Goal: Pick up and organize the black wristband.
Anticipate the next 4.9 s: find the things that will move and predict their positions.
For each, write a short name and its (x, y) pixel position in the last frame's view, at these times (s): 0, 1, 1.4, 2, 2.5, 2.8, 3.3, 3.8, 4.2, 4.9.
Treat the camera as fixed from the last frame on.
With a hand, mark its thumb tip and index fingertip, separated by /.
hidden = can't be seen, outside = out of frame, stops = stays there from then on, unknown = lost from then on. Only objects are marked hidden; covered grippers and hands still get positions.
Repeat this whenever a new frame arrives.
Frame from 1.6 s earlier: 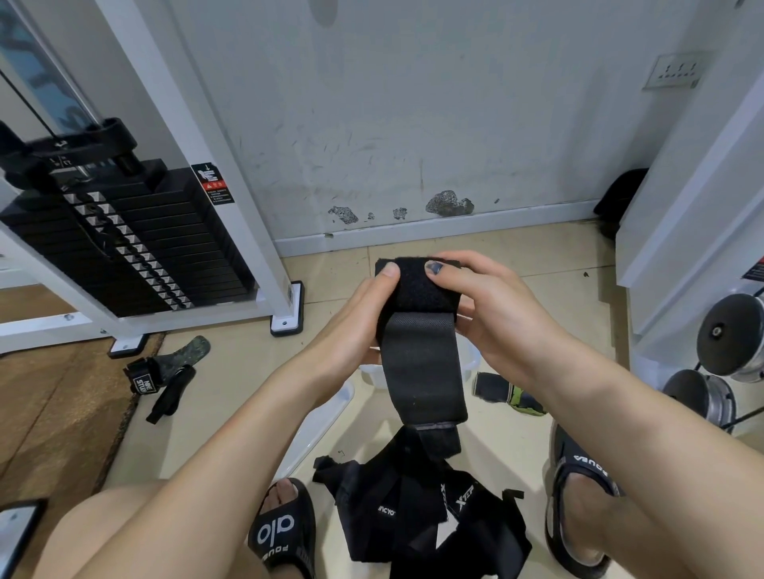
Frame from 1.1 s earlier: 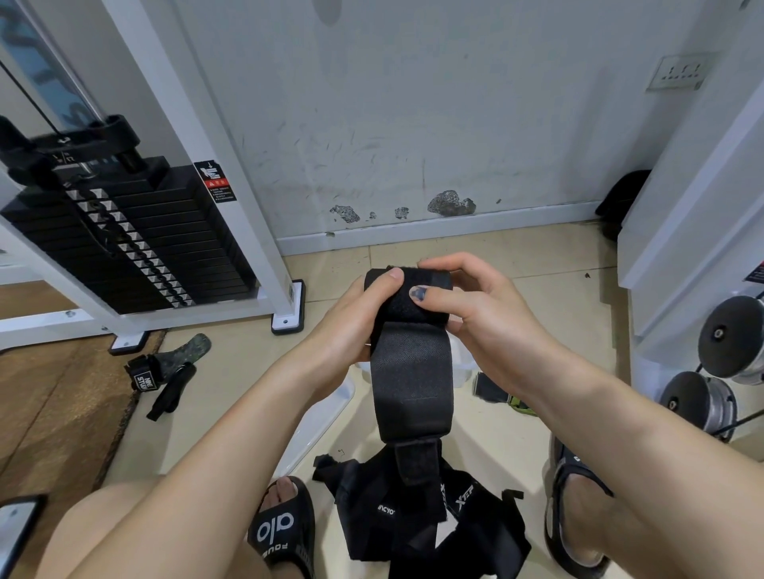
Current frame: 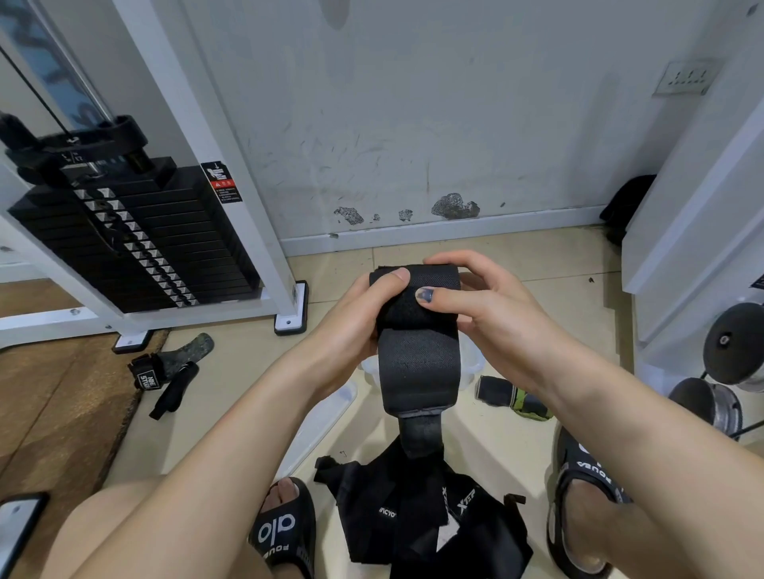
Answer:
black wristband with yellow logo: (417, 320) (419, 312) (421, 310) (419, 310) (422, 311) (421, 313) (395, 290) (408, 285) (406, 286) (396, 287)
left hand: (409, 270)/(416, 274) (417, 323)/(405, 271) (419, 322)/(405, 266) (402, 270)/(406, 271) (413, 307)/(414, 281) (410, 273)/(411, 282) (389, 271)/(379, 258) (409, 285)/(395, 263) (414, 307)/(396, 276) (408, 284)/(388, 271)
right hand: (423, 300)/(423, 270) (421, 281)/(407, 278) (421, 283)/(415, 277) (419, 301)/(415, 270) (426, 276)/(418, 275) (423, 286)/(420, 270) (418, 318)/(424, 299) (435, 300)/(443, 257) (429, 289)/(436, 264) (436, 287)/(419, 292)

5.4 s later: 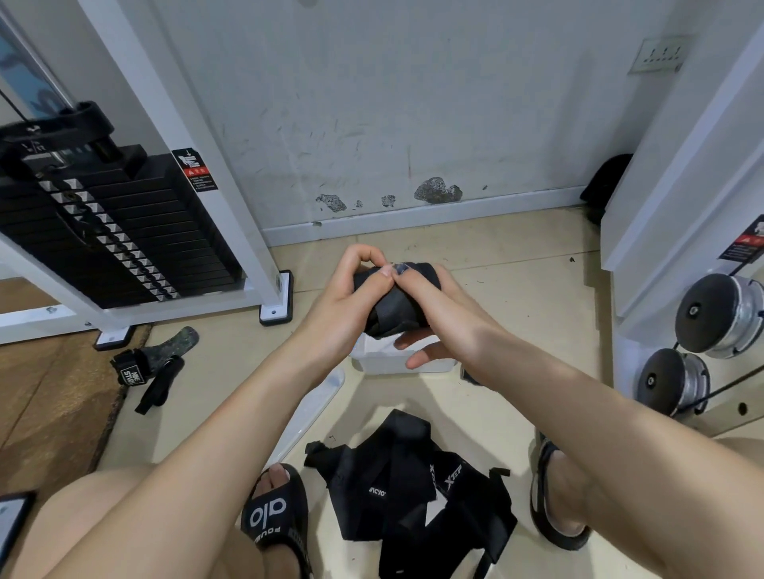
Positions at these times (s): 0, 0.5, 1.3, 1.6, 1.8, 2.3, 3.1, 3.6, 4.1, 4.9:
black wristband with yellow logo: (395, 301) (439, 366) (488, 423) (483, 397) (488, 402) (494, 410) stops
black MCYO wristband: (432, 547) (432, 547) (432, 547) (432, 547) (432, 547) (438, 553) (461, 499) (461, 440) (432, 384) (393, 423)
long plain black wrap: (407, 478) (407, 478) (407, 478) (407, 478) (410, 435) (409, 453) (376, 468) (376, 495) stops
left hand: (386, 263)/(385, 268) (444, 331)/(443, 342) (432, 437)/(429, 413) (421, 464)/(414, 437) (411, 466)/(398, 431) (400, 482)/(403, 467) (399, 466)/(362, 416) (412, 495)/(409, 432) (383, 419)/(374, 411) (346, 361)/(322, 373)
right hand: (393, 266)/(395, 276) (451, 326)/(444, 349) (481, 412)/(503, 409) (494, 388)/(510, 403) (508, 403)/(517, 422) (468, 513)/(465, 494) (445, 463)/(447, 471) (420, 375)/(418, 389) (419, 343)/(421, 354) (482, 468)/(473, 456)

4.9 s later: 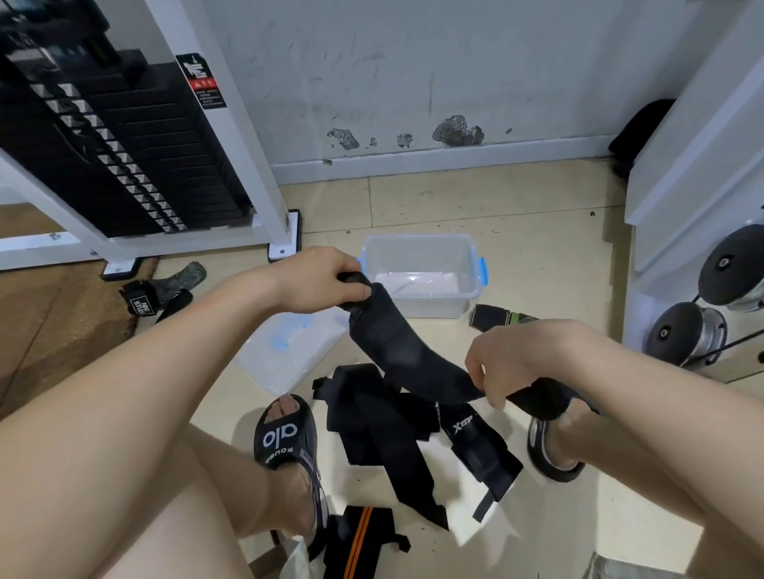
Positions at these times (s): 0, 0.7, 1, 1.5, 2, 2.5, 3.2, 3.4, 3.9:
black MCYO wristband: (412, 352) (410, 345) (395, 325) (405, 292) (431, 324) (454, 326) (461, 383) (455, 369) (454, 367)
long plain black wrap: (382, 424) (382, 424) (382, 424) (382, 424) (382, 424) (382, 424) (385, 424) (384, 413) (377, 408)
left hand: (368, 288)/(343, 299) (383, 294)/(367, 297) (372, 261)/(371, 257) (365, 252)/(371, 239) (369, 255)/(385, 242) (418, 280)/(422, 252) (388, 417)/(355, 403) (395, 415)/(345, 406) (391, 369)/(389, 378)
right hand: (499, 397)/(489, 388) (408, 330)/(436, 323) (407, 340)/(390, 323) (437, 317)/(409, 288) (434, 278)/(444, 288) (440, 281)/(450, 288) (464, 357)/(448, 340) (463, 342)/(443, 321) (459, 336)/(432, 327)

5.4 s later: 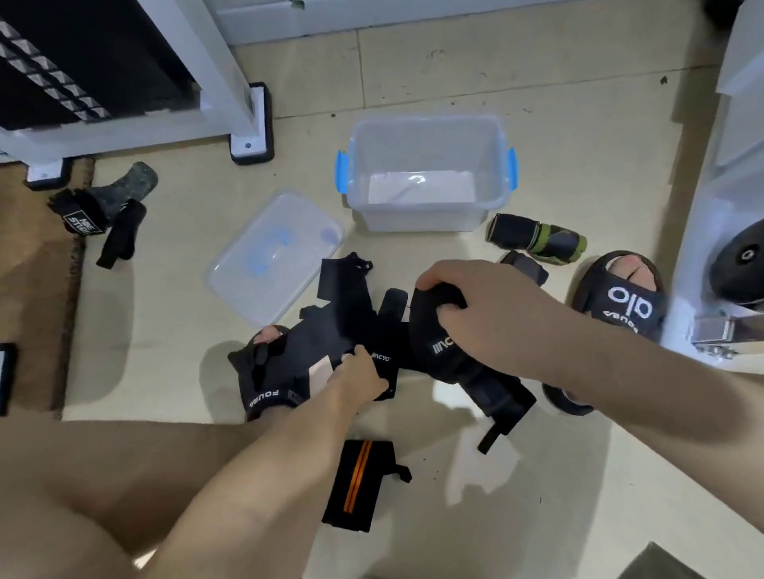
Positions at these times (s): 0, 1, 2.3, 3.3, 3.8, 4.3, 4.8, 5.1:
black MCYO wristband: (437, 334) (524, 277) (486, 261) outside outside outside (386, 199) (369, 184)
black MCYO wristband: (380, 364) (387, 264) (334, 139) (437, 202) (502, 207) (492, 183) (471, 148) (459, 127)
left hand: (380, 381)/(357, 355) (398, 172)/(435, 147) outside (458, 71)/(441, 103) (466, 47)/(453, 66) (470, 9)/(463, 55) outside/(419, 19) outside/(419, 10)
right hand: (452, 299)/(413, 280) (479, 150)/(489, 198) (394, 154)/(473, 172) outside outside outside (467, 16)/outside (466, 4)/(489, 42)

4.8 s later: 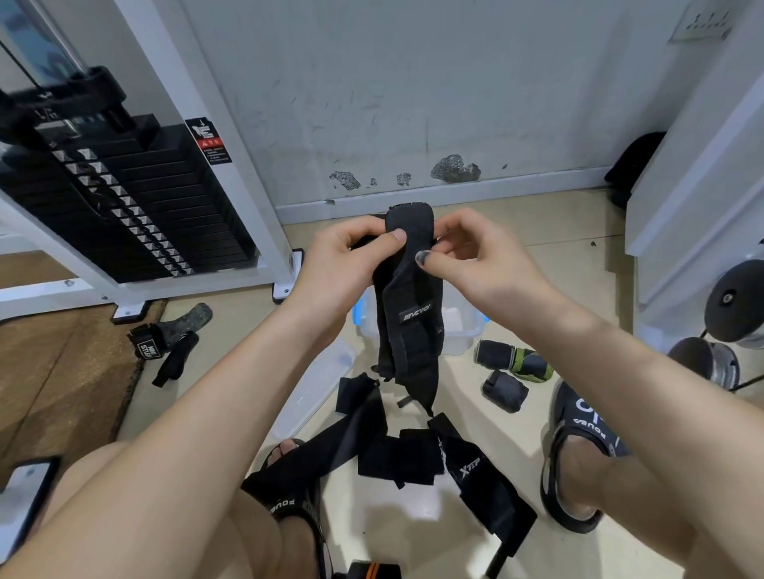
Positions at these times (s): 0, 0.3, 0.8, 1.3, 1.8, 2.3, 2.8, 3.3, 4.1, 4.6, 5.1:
black MCYO wristband: (386, 328) (377, 321) (390, 290) (390, 314) (394, 303) (394, 310) (382, 315) (403, 227) (402, 232) (390, 227) (392, 240)
black MCYO wristband: (414, 310) (410, 303) (450, 317) (434, 312) (433, 323) (433, 326) (423, 324) (400, 318) (388, 317) (396, 313) (385, 307)
left hand: (402, 235)/(399, 256) (396, 232)/(399, 250) (363, 247)/(374, 212) (385, 254)/(408, 225) (383, 227)/(403, 219) (395, 233)/(398, 213) (383, 230)/(384, 207) (360, 210)/(362, 194) (365, 209)/(376, 198) (358, 208)/(358, 192) (347, 190)/(350, 191)
right hand: (418, 255)/(427, 240) (417, 251)/(430, 262) (448, 228)/(464, 233) (425, 237)/(416, 231) (422, 243)/(426, 245) (422, 246)/(423, 251) (415, 241)/(431, 255) (394, 256)/(420, 285) (385, 285)/(404, 262) (397, 291)/(404, 264) (392, 271)/(415, 297)

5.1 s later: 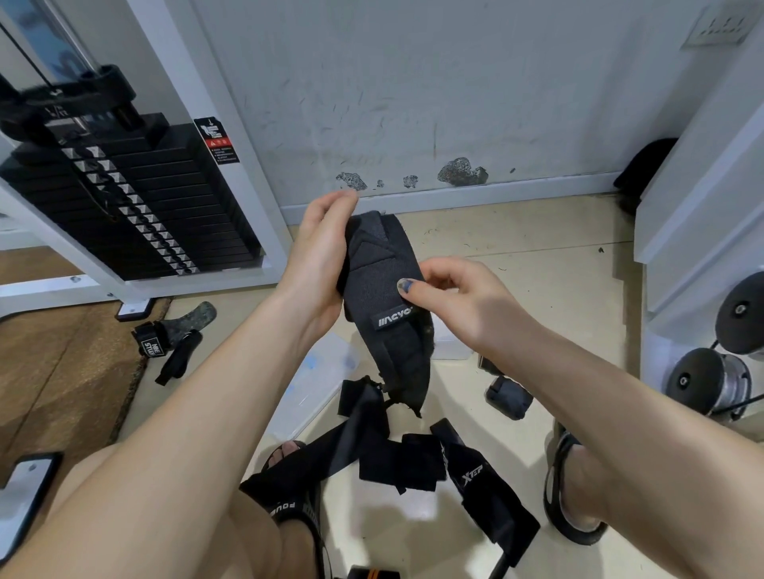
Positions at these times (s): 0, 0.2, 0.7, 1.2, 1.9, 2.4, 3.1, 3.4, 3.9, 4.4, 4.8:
black MCYO wristband: (400, 245) (387, 352) (408, 330) (388, 306) (452, 332) (432, 325) (438, 333) (441, 326) (441, 301) (448, 297) (441, 298)
black MCYO wristband: (392, 313) (406, 311) (418, 413) (400, 396) (388, 383) (378, 373) (367, 380) (415, 387) (415, 375) (422, 401) (415, 380)
left hand: (356, 193)/(359, 195) (395, 224)/(385, 210) (388, 237)/(388, 233) (349, 243)/(344, 209) (408, 286)/(431, 247) (383, 256)/(385, 265) (397, 278)/(403, 264) (393, 283)/(422, 265) (398, 264)/(409, 278) (413, 257)/(427, 253) (405, 249)/(421, 255)
right hand: (400, 277)/(422, 303) (403, 250)/(416, 278) (398, 283)/(390, 280) (374, 314)/(382, 299) (432, 270)/(416, 279) (422, 270)/(413, 270) (420, 286)/(405, 283) (416, 287)/(412, 287) (431, 258)/(438, 228) (435, 253)/(447, 219) (429, 249)/(451, 226)

